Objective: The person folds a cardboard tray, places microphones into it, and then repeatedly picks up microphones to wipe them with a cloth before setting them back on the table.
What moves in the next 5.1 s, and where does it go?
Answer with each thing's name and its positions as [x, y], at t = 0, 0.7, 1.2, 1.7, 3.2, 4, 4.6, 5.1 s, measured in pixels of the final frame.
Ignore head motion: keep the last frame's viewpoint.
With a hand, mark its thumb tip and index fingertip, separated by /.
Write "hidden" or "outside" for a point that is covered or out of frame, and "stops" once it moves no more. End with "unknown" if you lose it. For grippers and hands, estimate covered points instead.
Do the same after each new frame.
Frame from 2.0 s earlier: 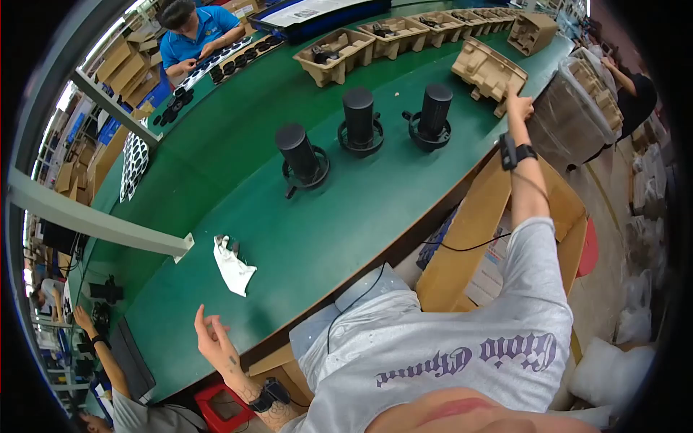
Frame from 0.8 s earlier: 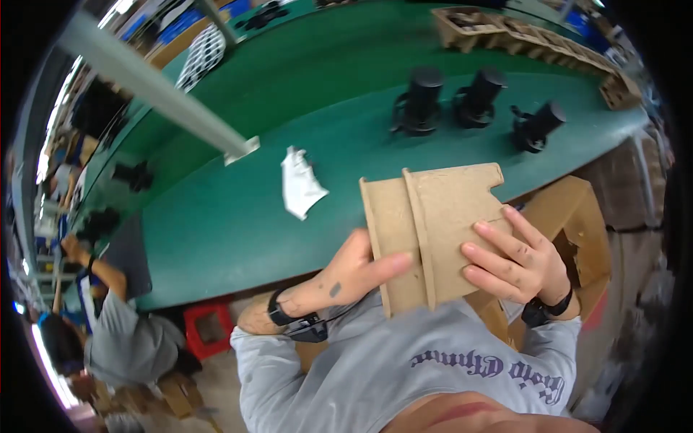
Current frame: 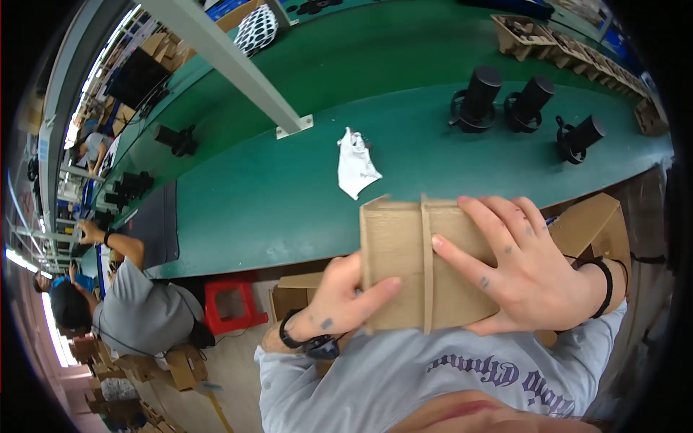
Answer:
molded cardboard tray: [466, 263] [433, 188] [443, 186] [433, 189] [433, 176] [436, 174] [420, 181] [420, 181]
molded cardboard tray: [393, 263] [259, 213] [274, 199] [274, 199] [274, 199] [274, 199] [274, 199] [266, 209]
black microphone with shock mount: [527, 104] [527, 104] [527, 104] [527, 104] [540, 105] [426, 186] [403, 193] [403, 193]
black microphone with shock mount: [476, 100] [476, 100] [476, 100] [476, 100] [476, 100] [475, 97] [248, 158] [269, 211]
left hand: [402, 279]/[412, 254] [307, 199]/[296, 198] [404, 242]/[417, 216] [401, 254]/[420, 234] [419, 242]/[409, 212] [437, 216]/[410, 160] [232, 250]/[197, 231] [273, 211]/[255, 197]
right hand: [480, 317]/[444, 241] [493, 236]/[505, 169] [529, 130]/[520, 97] [544, 34]/[541, 27] [584, 145]/[585, 112] [492, 102]/[471, 71] [272, 147]/[291, 116] [381, 152]/[368, 115]

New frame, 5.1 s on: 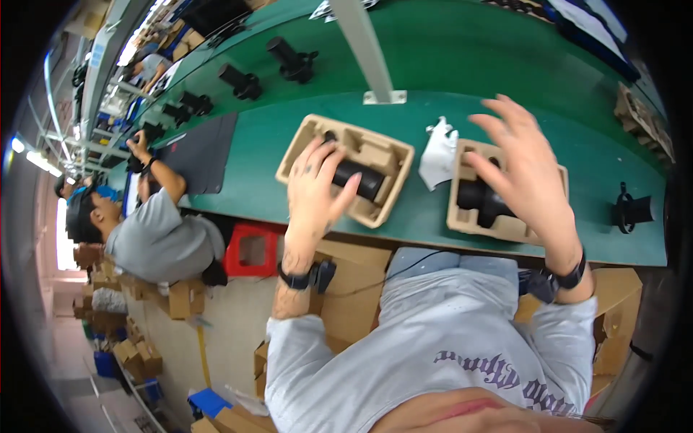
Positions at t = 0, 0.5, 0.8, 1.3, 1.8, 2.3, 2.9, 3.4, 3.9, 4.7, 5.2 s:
molded cardboard tray: [504, 193] [494, 196] [494, 201] [462, 182] [596, 59] [606, 97] [623, 117] [641, 130] [639, 124] stops
molded cardboard tray: [346, 170] [365, 178] [362, 175] [323, 147] [499, 42] [532, 49] [564, 77] [589, 90] [604, 100] stops
black microphone with shock mount: [493, 200] [485, 201] [486, 205] [454, 191] [571, 28] [595, 85] [620, 111] [639, 127] [639, 123] hidden hidden
black microphone with shock mount: [349, 173] [355, 184] [351, 182] hidden hidden hidden hidden [592, 84] [598, 90] stops
white cloth glove: [437, 155] [437, 155] [437, 155] [437, 155] [437, 155] [437, 155] hidden hidden [413, 163] [313, 155] [313, 155]
black microphone with shock mount: [290, 60] [290, 60] [290, 60] [290, 60] [290, 60] [290, 60] [290, 60] [290, 60] [290, 60] [349, 61] [345, 51]
left hand: [355, 174]/[341, 154] [445, 188]/[419, 192] [439, 184]/[413, 185] [389, 161]/[381, 145] [547, 18]/[526, 16] [582, 69]/[572, 64] [607, 97]/[602, 99] [636, 126]/[633, 104] [416, 176]/[419, 153] [354, 35]/[345, 24] [340, 28]/[325, 6]
right hand: [484, 155]/[484, 117] [540, 211]/[553, 166] [547, 220]/[551, 170] [555, 215]/[559, 173] [576, 238]/[577, 231] [571, 250]/[575, 241] [573, 246]/[576, 238] [576, 246]/[577, 240] [574, 216]/[569, 214] [482, 195]/[479, 188] [482, 192]/[480, 187]

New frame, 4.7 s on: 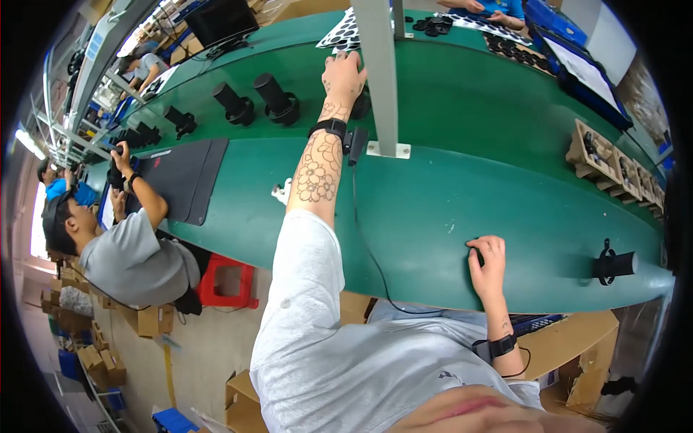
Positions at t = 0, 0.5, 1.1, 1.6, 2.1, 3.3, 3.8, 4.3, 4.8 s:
black microphone with shock mount: [358, 101] [362, 93] [362, 93] [375, 93] [344, 96] [493, 357] [512, 367] [527, 369] [523, 369]
black microphone with shock mount: [276, 100] [276, 100] [276, 100] [276, 100] [272, 125] [528, 301] [525, 314] [524, 313] [519, 313]
left hand: [365, 73]/[358, 59] [354, 64]/[343, 36] [237, 184]/[225, 176] [236, 181]/[225, 174] [237, 180]/[226, 174] [519, 350]/[534, 287] [516, 354]/[538, 318] [508, 351]/[530, 352] [510, 352]/[527, 356]
right hand: [475, 251]/[473, 245] [476, 249]/[474, 244] [361, 173]/[347, 156] [356, 71]/[361, 53] [310, 87]/[277, 51] [548, 310]/[570, 268] [559, 308]/[554, 261] [565, 304]/[551, 260] [561, 303]/[544, 255]

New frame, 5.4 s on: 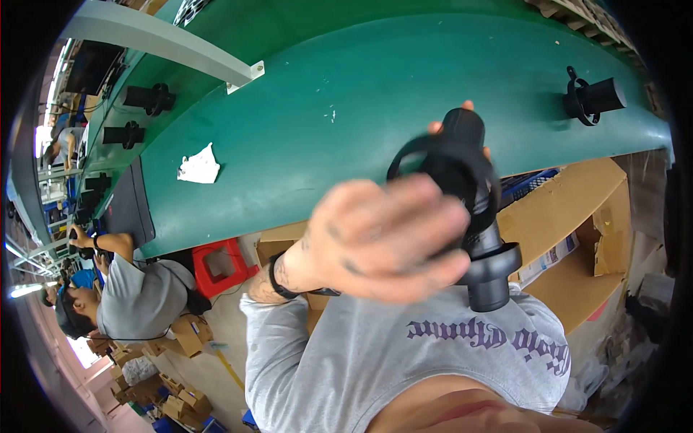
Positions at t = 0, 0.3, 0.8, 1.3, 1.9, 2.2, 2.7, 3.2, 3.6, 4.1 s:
black microphone with shock mount: [486, 260] [510, 230] [521, 254] [469, 179] [467, 173] [472, 186] [475, 198] [438, 188] [439, 171] [465, 146]
black microphone with shock mount: [452, 168] [478, 136] [483, 181] [452, 67] [494, 60] [524, 69] [489, 66] [453, 68] [472, 62] [514, 56]
left hand: [423, 248]/[439, 261] [385, 218]/[392, 200] [385, 223]/[400, 211] [409, 243]/[402, 195] [427, 238]/[402, 178] [425, 229]/[412, 193] [419, 224]/[441, 227] [431, 229]/[392, 186] [419, 234]/[415, 200] [413, 195]/[421, 187]
right hand: [496, 150]/[458, 106] [484, 140]/[454, 116] [481, 114]/[467, 95] [518, 97]/[509, 66] [554, 112]/[555, 83] [577, 129]/[552, 100] [564, 116]/[556, 80] [523, 97]/[519, 76] [535, 102]/[536, 79] [564, 94]/[580, 80]

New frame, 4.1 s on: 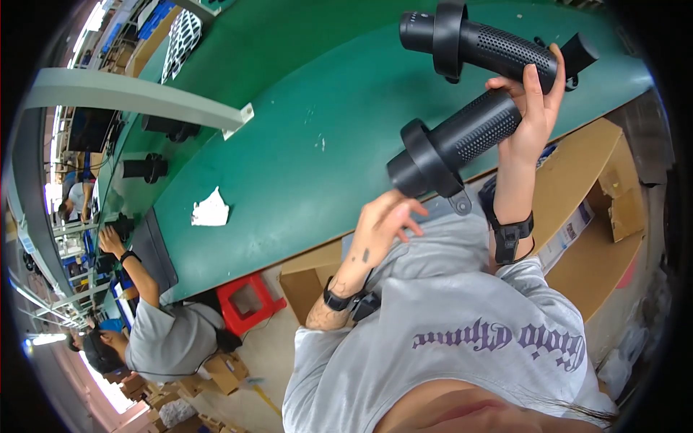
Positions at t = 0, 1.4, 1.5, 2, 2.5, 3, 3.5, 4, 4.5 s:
black microphone with shock mount: [449, 146] [502, 68] stops
black microphone with shock mount: [474, 45] [474, 26] stops
black microphone with shock mount: [171, 127] [171, 127] [171, 127] [198, 112] [259, 141] [389, 211] [460, 239] [462, 257] [474, 261]
black microphone with shock mount: [144, 168] [144, 168] [144, 168] [144, 168] [165, 177] [320, 171] [410, 174] [414, 178] [420, 187]
left hand: [409, 203]/[418, 194] [182, 248]/[176, 255] [182, 245]/[176, 253] [184, 240]/[176, 246] [186, 241]/[178, 245] [193, 239]/[191, 228] [396, 222]/[368, 175] [417, 238]/[434, 222] [428, 266]/[437, 268]
right hand: [526, 68]/[541, 48] [290, 130]/[260, 118] [259, 151]/[228, 139] [165, 106]/[167, 97] [152, 164]/[141, 153] [369, 144]/[353, 97] [473, 152]/[444, 99] [454, 152]/[412, 112] [462, 154]/[409, 114]

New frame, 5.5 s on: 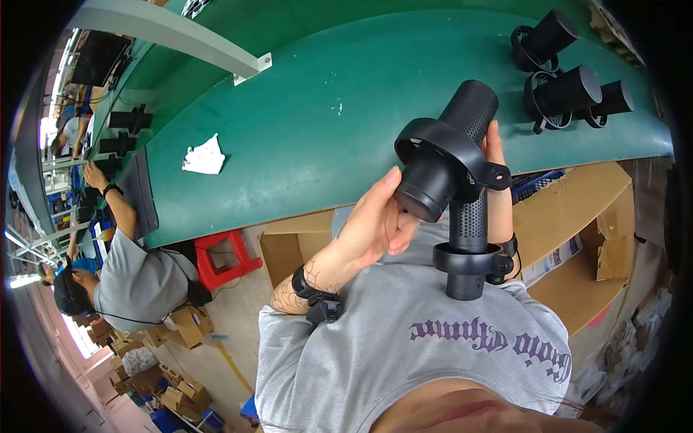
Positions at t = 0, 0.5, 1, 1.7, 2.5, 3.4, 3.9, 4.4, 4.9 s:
white cloth glove: [204, 157] [204, 157] [204, 157] [204, 157] [204, 157] [204, 157] [204, 157] [204, 157] [276, 154]
black microphone with shock mount: [467, 247] [463, 242] [481, 176] [474, 199] [448, 171] [446, 170] [490, 86] [463, 87] [463, 87]
black microphone with shock mount: [446, 152] [445, 147] [360, 133] [255, 125] [209, 136] [209, 136] [233, 141] [161, 260] [148, 250]
left hand: [386, 162]/[429, 185] [396, 182]/[417, 170] [341, 200]/[366, 148] [241, 154]/[223, 159] [411, 236]/[405, 219] [385, 204]/[416, 296] [250, 159]/[230, 164] [182, 272]/[193, 231] [174, 270]/[207, 216]
right hand: [497, 122]/[455, 111] [498, 112]/[450, 101] [556, 84]/[512, 55] [540, 96]/[516, 79] [545, 127]/[514, 86] [491, 86]/[451, 77] [490, 69]/[508, 44] [253, 139]/[247, 126] [285, 167]/[274, 162]

